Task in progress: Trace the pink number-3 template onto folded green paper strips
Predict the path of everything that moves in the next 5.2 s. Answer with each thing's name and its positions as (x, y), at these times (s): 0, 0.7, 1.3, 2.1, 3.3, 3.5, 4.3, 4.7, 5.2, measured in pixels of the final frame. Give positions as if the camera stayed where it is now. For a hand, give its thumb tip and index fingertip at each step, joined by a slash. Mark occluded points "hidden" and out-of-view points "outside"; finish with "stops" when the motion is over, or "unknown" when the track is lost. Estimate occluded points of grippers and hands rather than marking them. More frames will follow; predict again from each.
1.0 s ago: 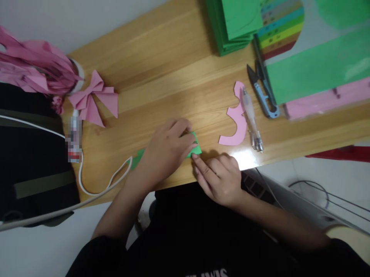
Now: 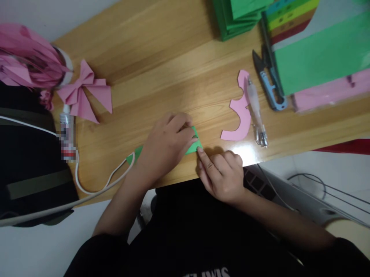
left hand: (194, 137)/(188, 141) (194, 135)/(190, 139) (188, 129)/(185, 137) (188, 128)/(185, 135) (189, 145)/(192, 135) (189, 144)/(191, 135) (189, 149)/(192, 135) (189, 151)/(192, 135) (191, 158)/(192, 142)
right hand: (200, 161)/(198, 148) (202, 162)/(198, 142) (202, 163)/(197, 143) (203, 163)/(199, 148) (200, 158)/(197, 139) (197, 161)/(198, 143) (199, 165)/(189, 147) (196, 162)/(186, 141) (191, 179)/(192, 142)

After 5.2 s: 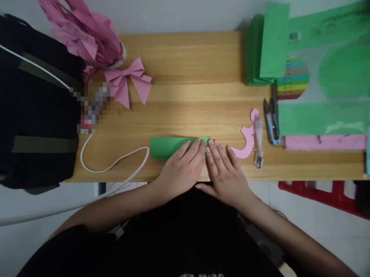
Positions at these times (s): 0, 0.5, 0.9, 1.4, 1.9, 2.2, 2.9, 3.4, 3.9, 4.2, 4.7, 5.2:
left hand: (203, 162)/(205, 149) (206, 173)/(204, 158) (193, 175)/(193, 158) (171, 178)/(171, 158) (168, 178)/(168, 159) (170, 178)/(168, 161) (185, 183)/(176, 161) (195, 184)/(189, 158) (205, 184)/(199, 156) (203, 184)/(199, 158) (209, 182)/(203, 158) (209, 182)/(204, 157)
right hand: (195, 181)/(205, 149) (195, 184)/(204, 148) (193, 186)/(205, 148) (193, 187)/(206, 149) (194, 187)/(206, 151) (193, 188)/(205, 151) (193, 186)/(205, 150) (192, 186)/(205, 149) (194, 186)/(206, 149) (195, 185)/(206, 149) (196, 183)/(205, 149) (202, 188)/(210, 154)

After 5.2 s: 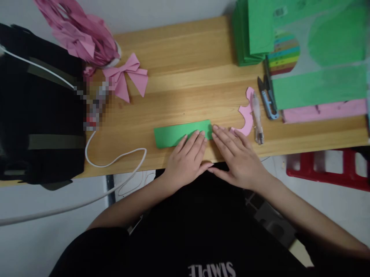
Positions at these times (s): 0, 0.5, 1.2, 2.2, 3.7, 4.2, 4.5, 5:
folded green paper strip: (183, 133) (184, 134) (183, 134) (183, 134) (197, 126) (189, 144) (189, 141) (201, 132)
left hand: (213, 162)/(206, 140) (194, 163)/(183, 144) (167, 163)/(160, 149) (163, 160)/(161, 147) (203, 112)/(206, 110) (196, 141)/(210, 119) (193, 131)/(208, 119) (193, 126)/(185, 104)
right hand: (207, 168)/(211, 132) (202, 168)/(207, 136) (194, 168)/(196, 138) (204, 166)/(214, 130) (203, 104)/(203, 127) (213, 125)/(211, 150) (216, 121)/(208, 129) (243, 123)/(251, 120)

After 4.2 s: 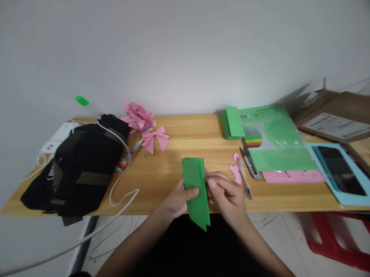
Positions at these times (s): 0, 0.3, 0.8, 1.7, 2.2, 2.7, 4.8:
folded green paper strip: (196, 192) (195, 191) (201, 185) (200, 183) (201, 178) stops
pink number-3 template: (235, 171) (235, 171) (235, 171) (235, 171) (235, 171) (236, 177) (233, 194)
left hand: (199, 191)/(208, 176) (198, 184)/(207, 174) (196, 177)/(191, 159) (195, 205)/(197, 180) (188, 215)/(197, 214) (206, 204)/(208, 186) unknown
right hand: (209, 182)/(209, 198) (211, 179)/(207, 183) (234, 179)/(240, 177) (199, 180)/(194, 168) (224, 171)/(222, 165) (225, 206)/(223, 186) unknown

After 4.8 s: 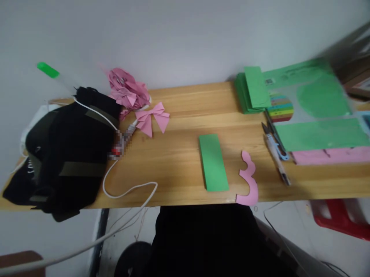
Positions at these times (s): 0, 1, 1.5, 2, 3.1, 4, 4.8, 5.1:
pink number-3 template: (248, 178) (248, 178) (248, 178) (243, 174) (216, 163) (218, 167) stops

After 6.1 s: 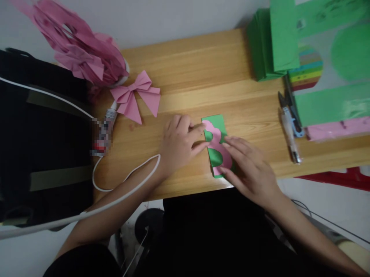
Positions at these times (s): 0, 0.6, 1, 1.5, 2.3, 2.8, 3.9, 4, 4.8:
clear pen: (290, 135) (290, 135) (290, 135) (290, 135) (297, 131) (287, 106) (249, 106) stops
left hand: (208, 141)/(204, 128) (208, 140)/(205, 127) (212, 143)/(214, 133) (211, 144)/(212, 137) stops
right hand: (222, 168)/(220, 149) (215, 169)/(212, 143) (214, 168)/(212, 147) (244, 138)/(242, 125) (292, 121)/(293, 104) (228, 88)/(221, 103) (216, 111)/(213, 117) stops

